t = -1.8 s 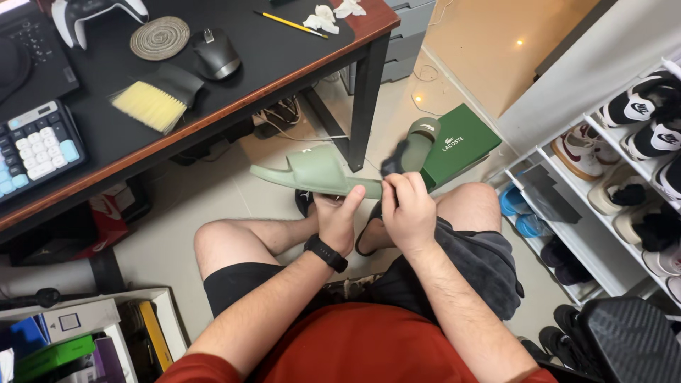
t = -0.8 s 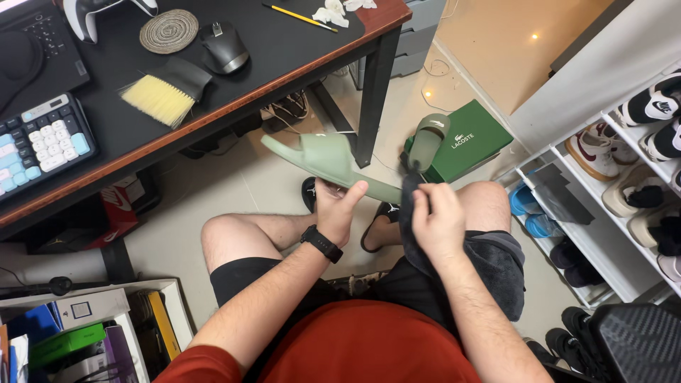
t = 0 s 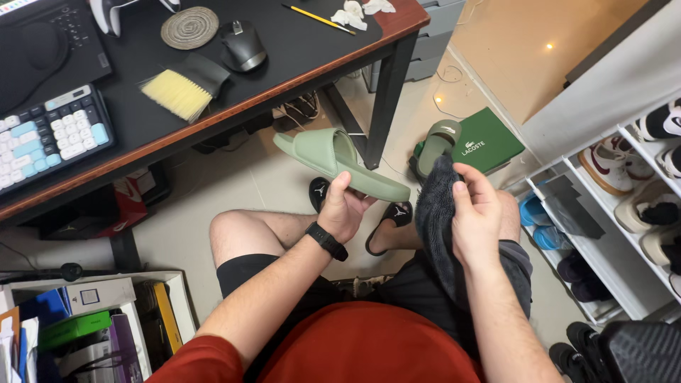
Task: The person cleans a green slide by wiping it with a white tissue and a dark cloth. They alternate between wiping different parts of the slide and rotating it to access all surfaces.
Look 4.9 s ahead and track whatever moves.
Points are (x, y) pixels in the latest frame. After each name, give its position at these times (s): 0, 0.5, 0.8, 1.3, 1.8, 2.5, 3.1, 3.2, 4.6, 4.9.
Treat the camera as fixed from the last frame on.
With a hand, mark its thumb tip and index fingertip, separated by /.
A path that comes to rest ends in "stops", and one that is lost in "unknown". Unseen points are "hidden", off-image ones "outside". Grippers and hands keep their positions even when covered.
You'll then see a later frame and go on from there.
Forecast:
green slide sandal: (338, 165) (341, 162) (344, 167) (337, 164) (344, 165) (350, 168) (361, 176) (359, 174) (386, 207) (394, 225)
dark gray cloth: (438, 226) (461, 242) (422, 231) (463, 247) (428, 236) (457, 239) (419, 235) (424, 240) (433, 251) (449, 274)
left hand: (346, 171)/(362, 165) (364, 180)/(367, 171) (353, 175)/(370, 167) (356, 177)/(374, 172) (353, 176)/(370, 168) (324, 164)/(366, 165) (361, 187)/(386, 180) (362, 191)/(379, 174) (388, 205)/(375, 172) (380, 215)/(390, 182)
right hand: (456, 186)/(456, 169) (404, 199)/(408, 187) (425, 200)/(427, 190) (406, 211)/(401, 199) (446, 192)/(443, 188) (461, 205)/(474, 201) (432, 194)/(416, 195) (433, 199)/(412, 200) (448, 214)/(432, 211) (436, 219)/(414, 212)

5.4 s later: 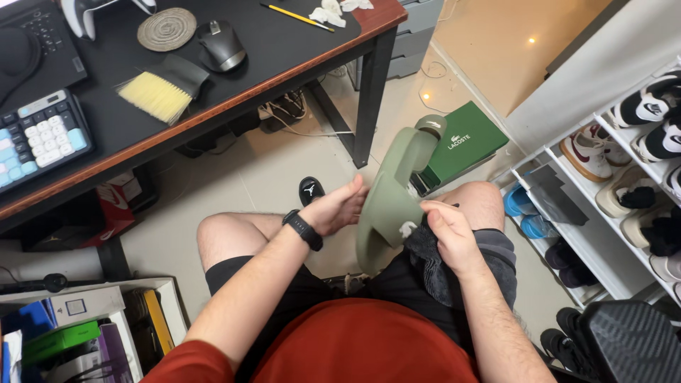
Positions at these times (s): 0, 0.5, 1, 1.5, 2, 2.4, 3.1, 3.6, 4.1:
green slide sandal: (387, 202) (388, 210) (384, 203) (364, 215) (367, 223) (368, 231) (383, 227) (386, 232) (375, 192)
dark gray cloth: (436, 261) (433, 267) (427, 259) (433, 245) (430, 239) (441, 241) (435, 208) (438, 236) (444, 240)
left hand: (356, 178)/(382, 194) (378, 201)/(385, 187) (380, 210)/(384, 175) (367, 211)/(372, 194) (374, 223)/(380, 200) (377, 214)/(378, 212) (404, 230)/(386, 199) (397, 243)/(390, 210) (365, 180)/(372, 170)
right hand: (431, 213)/(413, 215) (424, 216)/(412, 224) (429, 209)/(423, 207) (441, 206)/(435, 203) (449, 199)/(438, 196) (458, 197)/(459, 183) (423, 201)/(428, 196) (447, 175)/(444, 181) (464, 183)/(462, 193)

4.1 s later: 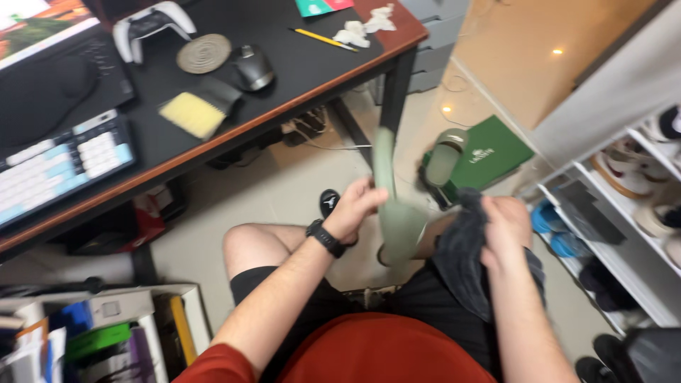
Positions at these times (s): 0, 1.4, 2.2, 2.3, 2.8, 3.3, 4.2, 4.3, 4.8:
green slide sandal: (394, 204) (354, 171) (381, 142) (381, 148) (386, 170) (362, 151) (238, 136) (241, 134) (266, 124)
dark gray cloth: (464, 253) (475, 246) (471, 244) (472, 243) (463, 205) (451, 251) (431, 264) stops
crumpled white tissue: (352, 34) (352, 34) (352, 34) (352, 34) (352, 34) (352, 34) (352, 34) (348, 46) (374, 96)
left hand: (384, 192)/(390, 182) (355, 150)/(390, 153) (348, 138)/(387, 134) (350, 143)/(387, 140) (350, 156)/(388, 150) (326, 143)/(356, 135) (210, 134)/(234, 113) (207, 136)/(233, 113) (217, 113)/(256, 91)
right hand: (484, 196)/(482, 206) (495, 211)/(493, 207) (496, 209)/(494, 205) (498, 210)/(496, 207) (450, 200)/(459, 198) (447, 228)/(462, 212) (367, 34)/(365, 15) (359, 39)/(355, 31) (385, 93)/(388, 91)

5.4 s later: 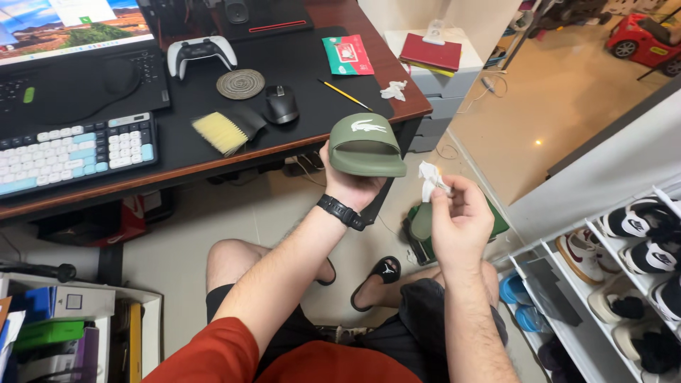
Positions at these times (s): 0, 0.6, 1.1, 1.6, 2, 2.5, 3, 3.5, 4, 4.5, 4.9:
green slide sandal: (365, 146) (360, 153) (361, 148) (351, 148) (341, 153) (346, 155) (327, 154) (326, 159) (327, 161) (325, 159) (320, 162)
crumpled white tissue: (431, 180) (413, 183) (420, 174) (438, 185) (433, 188) (431, 190) (415, 191) (394, 188) (407, 187) (387, 187) (392, 195)
left hand: (336, 132)/(368, 126) (314, 143)/(358, 131) (315, 144)/(358, 135) (305, 143)/(342, 135) (289, 148)/(336, 131) (302, 146)/(341, 142) (291, 152)/(330, 137) (296, 160)/(330, 143) (303, 161)/(323, 147) (301, 161)/(329, 148) (305, 169)/(303, 148)
right hand: (438, 190)/(443, 180) (421, 178)/(422, 178) (422, 179)/(423, 176) (451, 182)/(452, 183) (441, 183)/(445, 183) (429, 186)/(434, 179) (424, 188)/(425, 185) (398, 187)/(399, 183) (412, 183)/(413, 179) (397, 189)/(396, 181) (399, 192)/(399, 189)

